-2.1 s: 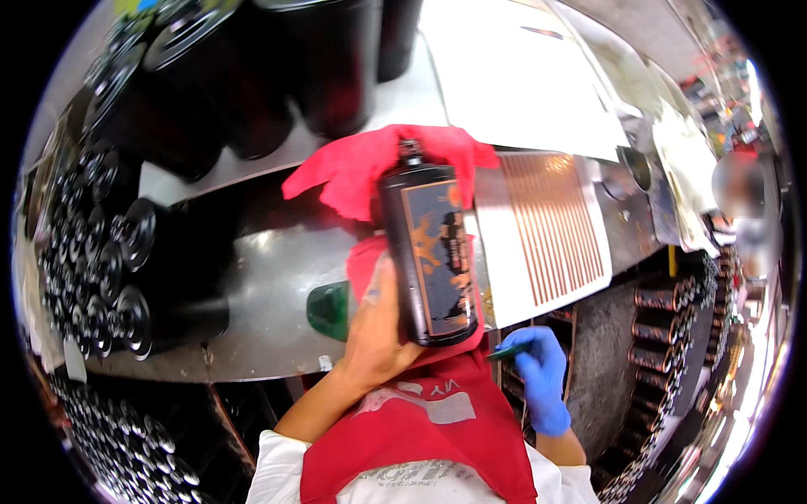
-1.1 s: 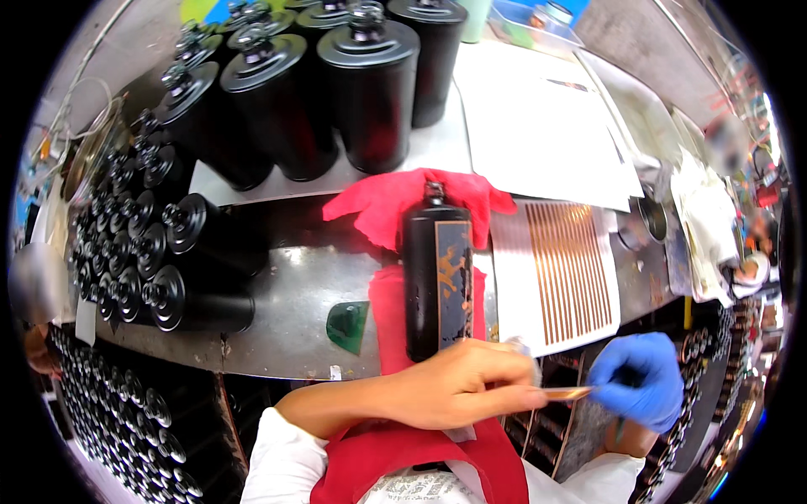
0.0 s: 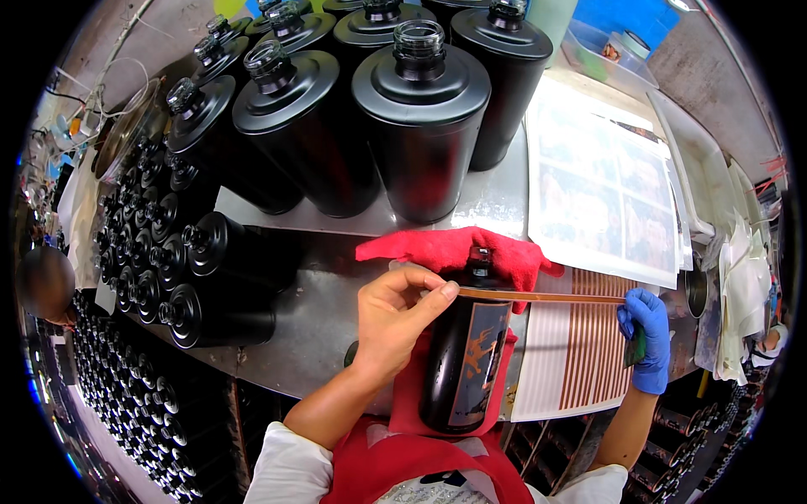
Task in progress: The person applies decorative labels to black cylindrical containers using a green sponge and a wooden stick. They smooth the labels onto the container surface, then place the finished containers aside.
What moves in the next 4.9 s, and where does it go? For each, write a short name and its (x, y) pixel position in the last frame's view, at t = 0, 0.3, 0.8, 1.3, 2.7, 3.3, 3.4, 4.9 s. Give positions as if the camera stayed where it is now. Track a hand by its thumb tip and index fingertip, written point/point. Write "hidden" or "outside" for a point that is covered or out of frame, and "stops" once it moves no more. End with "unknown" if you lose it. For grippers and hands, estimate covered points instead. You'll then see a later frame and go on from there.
black bottle with decorative label: (465, 353) (465, 351) (467, 354) (449, 347) (461, 350) (463, 343) (465, 340) (467, 369)
copper decal strip: (540, 297) (532, 297) (522, 296) (493, 291) (479, 296) (471, 294) (472, 294) (479, 286)
green squeegee: (636, 346) (632, 344) (621, 339) (590, 340) (550, 348) (532, 357) (533, 357) (560, 331)
left hand: (450, 292)/(443, 286) (438, 282)/(425, 276) (435, 279)/(419, 278) (443, 432)/(430, 359) (451, 449)/(441, 368) (479, 440)/(489, 384) (478, 436)/(490, 383) (498, 320)/(433, 234)
right hand: (629, 297)/(627, 307) (625, 295)/(623, 304) (613, 292)/(608, 300) (578, 293)/(576, 299) (530, 295)/(531, 301) (506, 296)/(508, 301) (507, 296)/(508, 301) (571, 310)/(571, 273)

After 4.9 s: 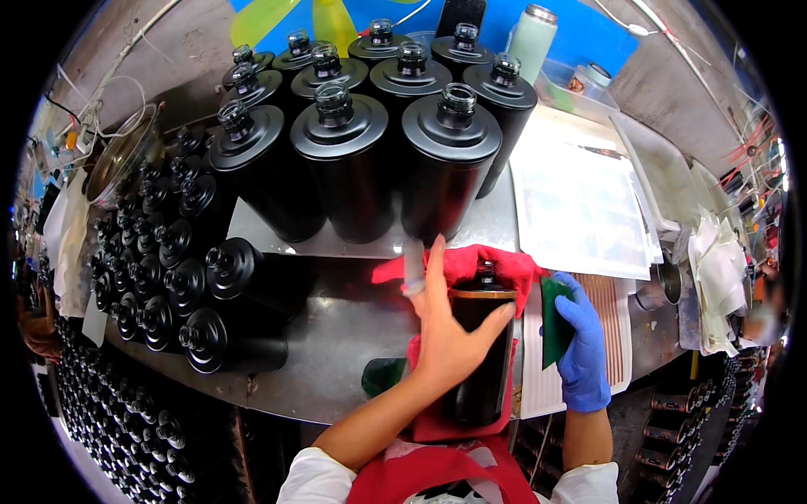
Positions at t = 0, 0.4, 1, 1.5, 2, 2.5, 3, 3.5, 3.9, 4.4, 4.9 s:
black bottle with decorative label: (485, 359) (469, 338) (468, 336) (466, 338) (473, 341) (482, 345) (517, 351) (482, 354) stops
copper decal strip: (482, 294) (469, 295) (466, 293) (464, 295) (472, 294) (490, 293) (490, 294) (492, 289) (486, 284) stops
copper decal strip: hidden hidden (568, 333) (568, 333) (568, 333) (568, 333) (568, 333) (563, 338) (572, 377) (588, 440) (535, 463)
green squeegee: (554, 321) (513, 305) (509, 303) (505, 302) (510, 307) (526, 322) (543, 431) (537, 421) (548, 463) (601, 456) (597, 453)
left hand: (502, 317)/(443, 251) (477, 411)/(472, 363) (483, 427)/(473, 362) (477, 422)/(487, 379) (479, 426)/(477, 372) (482, 426)/(432, 336) (525, 385)/(511, 292) (476, 433)/(440, 352) (465, 418)/(441, 353) (537, 453)/(548, 404) (468, 461)/(463, 460)
right hand: (560, 300)/(556, 273) (512, 292)/(523, 270) (513, 292)/(523, 272) (511, 290)/(522, 271) (515, 289)/(521, 271) (529, 304)/(532, 289) (565, 399)/(559, 406) (562, 393)/(559, 396) (558, 427)/(556, 416) (618, 417)/(591, 431) (586, 434)/(590, 429)

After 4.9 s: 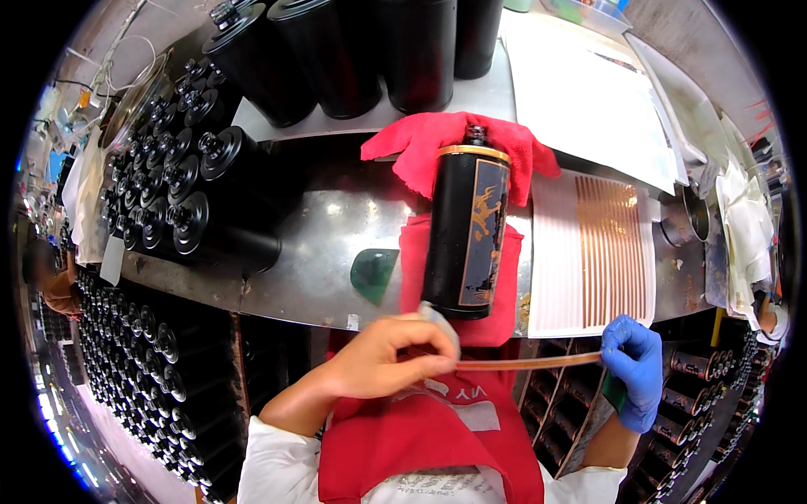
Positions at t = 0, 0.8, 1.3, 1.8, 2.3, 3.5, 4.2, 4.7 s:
black bottle with decorative label: (468, 229) (468, 229) (467, 227) (468, 230) (447, 231) (460, 225) stops
copper decal strip: (530, 363) (509, 311) (512, 310) (505, 316) (484, 312) (483, 298) (458, 311) (475, 313)
green squeegee: (614, 389) (596, 363) (597, 363) (588, 352) hidden (528, 364) (529, 361) (520, 338)
left hand: (452, 365)/(447, 365) (432, 313)/(422, 307) (450, 318)/(420, 278) (435, 311)/(413, 264) (437, 326)/(409, 243) (470, 323)/(471, 234) (459, 333)/(428, 231) (443, 311)/(423, 234)
right hand: (603, 359)/(608, 355) (589, 319)/(592, 325) (589, 321)/(593, 326) (574, 309)/(577, 314) (533, 315)/(539, 317) (501, 320)/(503, 323) (505, 311)/(501, 302) (484, 332)/(495, 329)

